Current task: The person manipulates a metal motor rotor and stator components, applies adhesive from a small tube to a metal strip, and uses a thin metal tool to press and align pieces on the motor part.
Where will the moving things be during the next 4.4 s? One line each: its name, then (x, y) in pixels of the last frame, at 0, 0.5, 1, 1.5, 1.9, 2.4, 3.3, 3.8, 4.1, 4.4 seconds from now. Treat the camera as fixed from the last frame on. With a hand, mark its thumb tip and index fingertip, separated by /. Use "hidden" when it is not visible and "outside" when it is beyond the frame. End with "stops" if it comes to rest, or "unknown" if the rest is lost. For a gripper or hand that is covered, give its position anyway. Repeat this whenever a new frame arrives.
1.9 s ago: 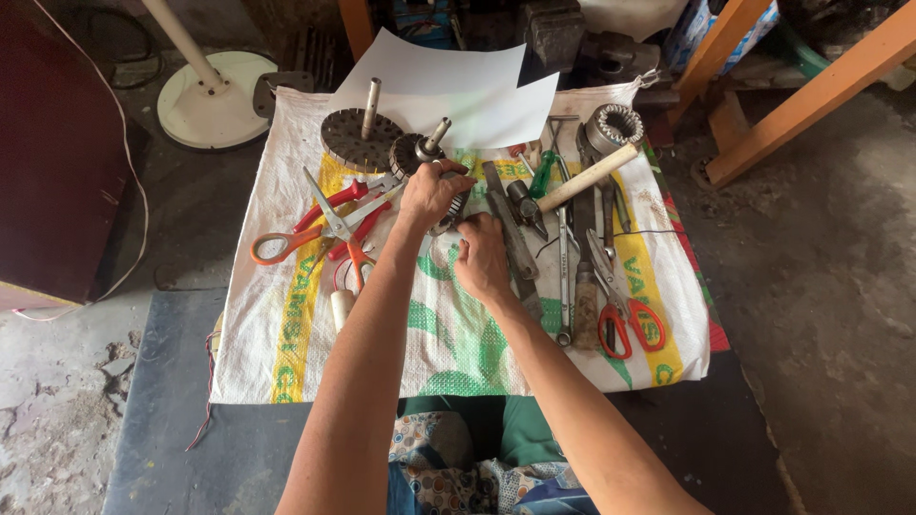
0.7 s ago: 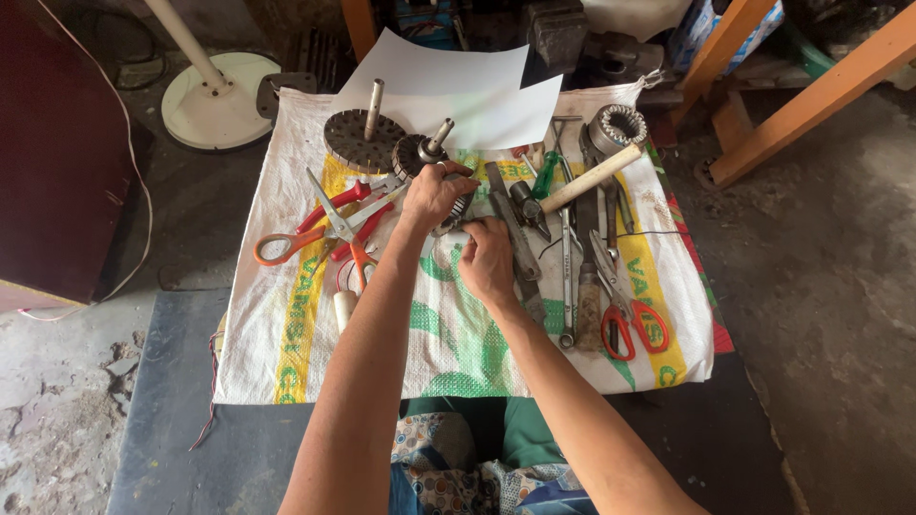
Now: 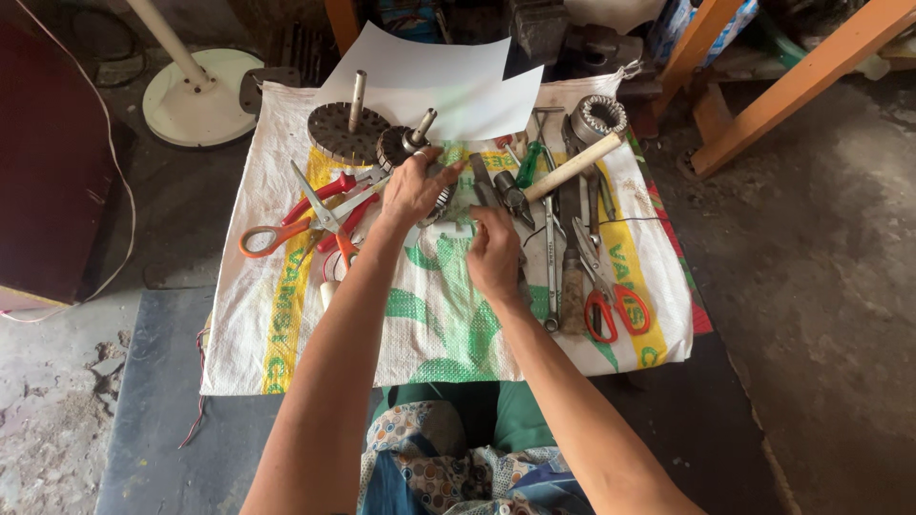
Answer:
small translucent insulation strip: hidden (439, 232) (443, 229) (449, 235) (455, 237) (457, 243) stops
left hand: (459, 163)/(437, 150) (422, 233)/(410, 207) (445, 237)/(442, 234) (447, 234)/(448, 239) (447, 240)/(448, 240) (449, 248)/(447, 247) stops
right hand: (481, 224)/(468, 213) (455, 231)/(455, 229) (465, 236)/(461, 229) (462, 241)/(458, 232) (462, 240)/(458, 235) (465, 246)/(455, 238) (465, 246)/(453, 239) (462, 247)/(452, 241) (459, 247)/(450, 242) (457, 242)/(449, 238)

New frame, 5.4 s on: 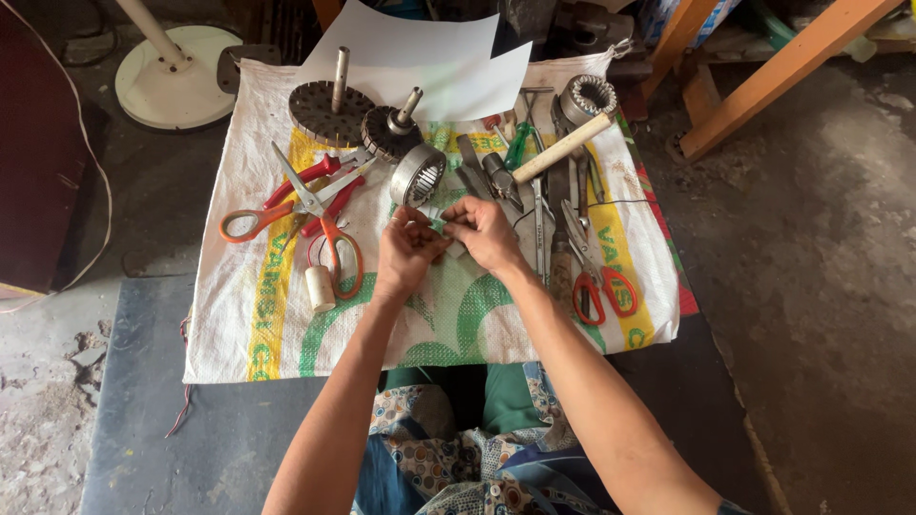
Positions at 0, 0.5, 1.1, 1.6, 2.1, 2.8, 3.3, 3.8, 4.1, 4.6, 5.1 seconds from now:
flat steel strip tool: (468, 186) (468, 186) (468, 186) (468, 186) (468, 186) (468, 186) (468, 186) (468, 186) (468, 186) (484, 200) (474, 180)
small translucent insulation strip: (438, 225) (429, 219) (444, 225) (449, 236) (447, 242) (452, 240) (448, 238) (451, 236) (462, 238) (460, 242) (457, 246)
left hand: (445, 237)/(429, 223) (433, 231)/(422, 210) (438, 220)/(441, 223) (446, 231)/(449, 233) (445, 230)/(447, 234) (451, 226)/(444, 233) (444, 224)/(439, 233) (442, 225)/(440, 230) (456, 231)/(456, 229) (438, 264)/(444, 242) (442, 275)/(451, 240)
right hand: (445, 228)/(443, 220) (446, 233)/(445, 225) (458, 227)/(454, 229) (457, 237)/(456, 237) (449, 240)/(456, 240) (450, 242)/(449, 239) (450, 241)/(449, 241) (456, 240)/(450, 241) (475, 229)/(473, 224) (490, 229)/(509, 211) (483, 218)/(488, 217)

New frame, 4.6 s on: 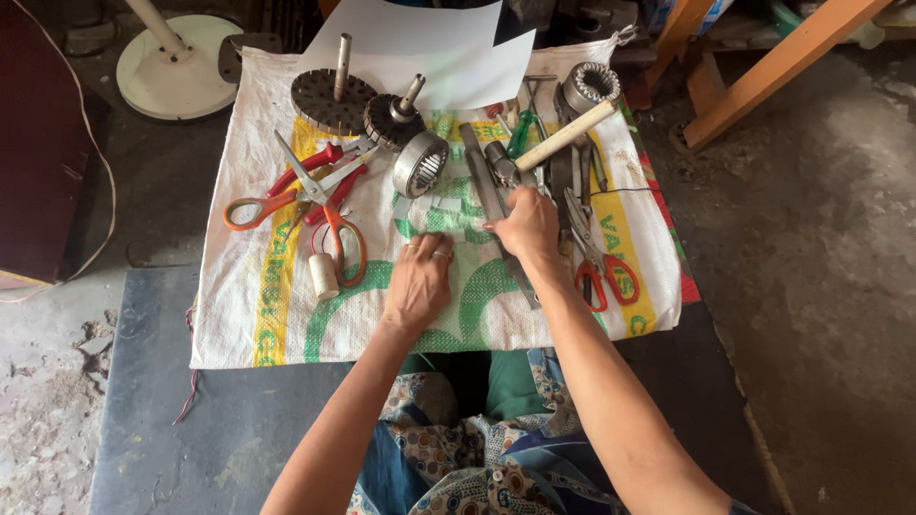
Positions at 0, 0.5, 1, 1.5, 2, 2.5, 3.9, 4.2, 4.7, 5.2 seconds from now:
flat steel strip tool: (487, 192) (477, 172) (486, 182) (474, 184) (474, 182) (479, 183) (484, 179) (499, 212) (482, 229) (487, 236)
left hand: (441, 255)/(447, 234) (444, 267)/(453, 232) (453, 271)/(462, 240) (455, 271)/(464, 245) (457, 271)/(463, 246) (458, 270)/(464, 245) (459, 260)/(458, 242) (454, 247)/(449, 227) (458, 250)/(455, 228) (459, 256)/(459, 232)
right hand: (491, 222)/(511, 204) (485, 211)/(489, 210) (468, 224)/(484, 215) (456, 225)/(483, 215) (456, 225)/(483, 213) (457, 221)/(472, 209) (459, 217)/(474, 210) (466, 230)/(476, 226) (473, 235)/(464, 227) (472, 239)/(467, 232)

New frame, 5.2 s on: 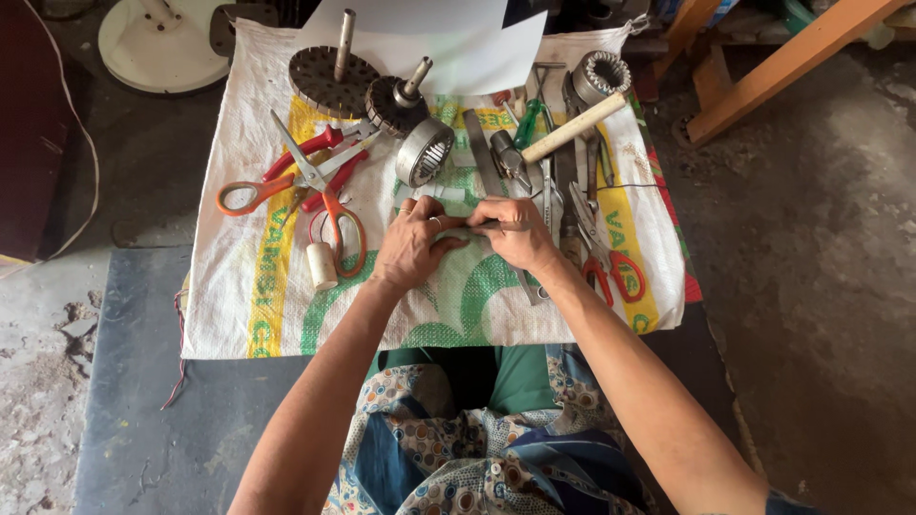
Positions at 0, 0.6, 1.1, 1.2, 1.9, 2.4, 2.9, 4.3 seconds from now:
flat steel strip tool: (492, 226) (497, 241) (497, 246) (497, 246) (493, 222) (495, 248) (478, 174) (470, 163)
left hand: (463, 245)/(464, 221) (471, 257)/(465, 222) (471, 257)/(466, 222) (472, 258)/(467, 223) (467, 260)/(466, 222) (467, 257)/(465, 222) (464, 247)/(441, 188) (450, 220)/(450, 214)
right hand: (477, 228)/(472, 220) (470, 240)/(477, 232) (472, 243)/(480, 236) (471, 244)/(481, 237) (479, 228)/(478, 223) (472, 246)/(483, 242) (505, 191)/(531, 167) (465, 216)/(468, 214)

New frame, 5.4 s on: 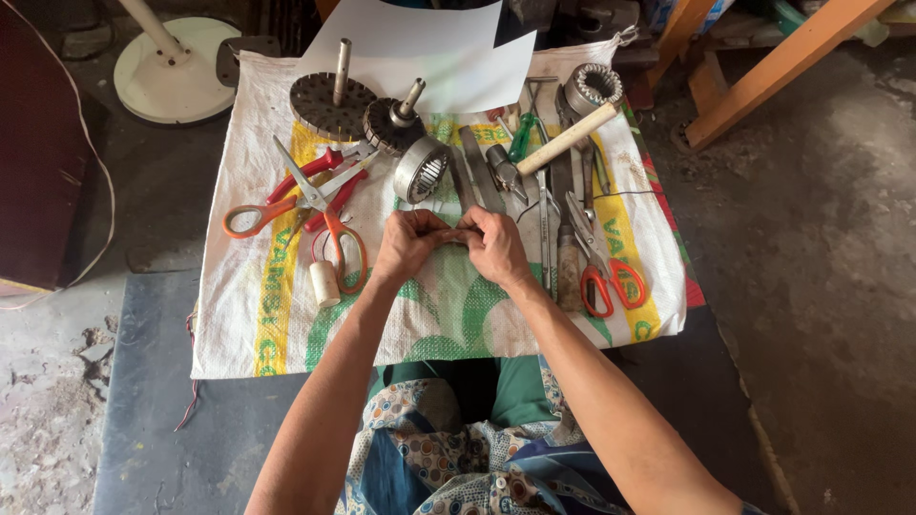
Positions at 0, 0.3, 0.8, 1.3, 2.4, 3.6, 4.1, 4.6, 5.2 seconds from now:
left hand: (451, 234)/(449, 232) (452, 233)/(447, 233) (448, 235)/(448, 232) (451, 237)/(447, 232) (454, 239)/(447, 235) (452, 237)/(446, 233) (456, 233)/(454, 226) (447, 230)/(447, 226) (454, 213)/(449, 224)

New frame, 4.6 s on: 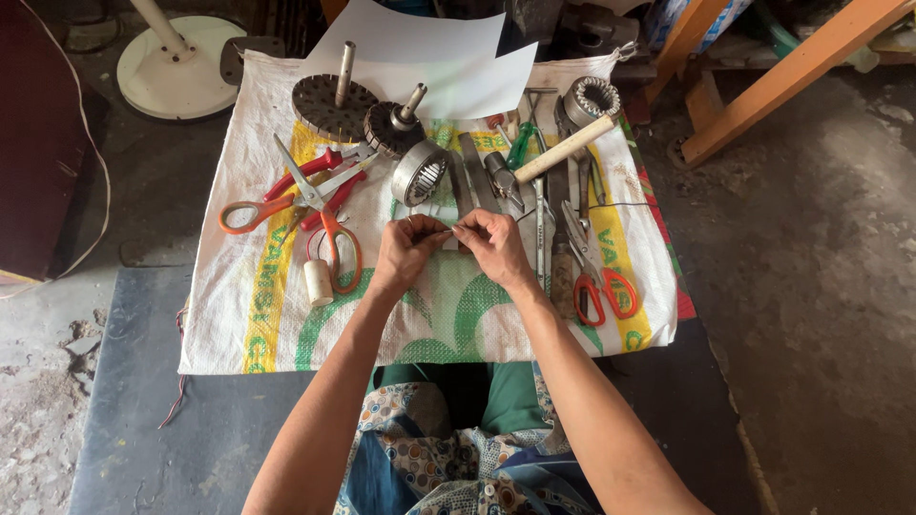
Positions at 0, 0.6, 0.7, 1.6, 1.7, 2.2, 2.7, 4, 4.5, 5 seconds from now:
left hand: (444, 235)/(445, 232) (452, 219)/(446, 229) (451, 218)/(447, 228) (445, 222)/(440, 226) (443, 226)/(439, 229) (444, 236)/(439, 233) (442, 230)/(439, 228) stops

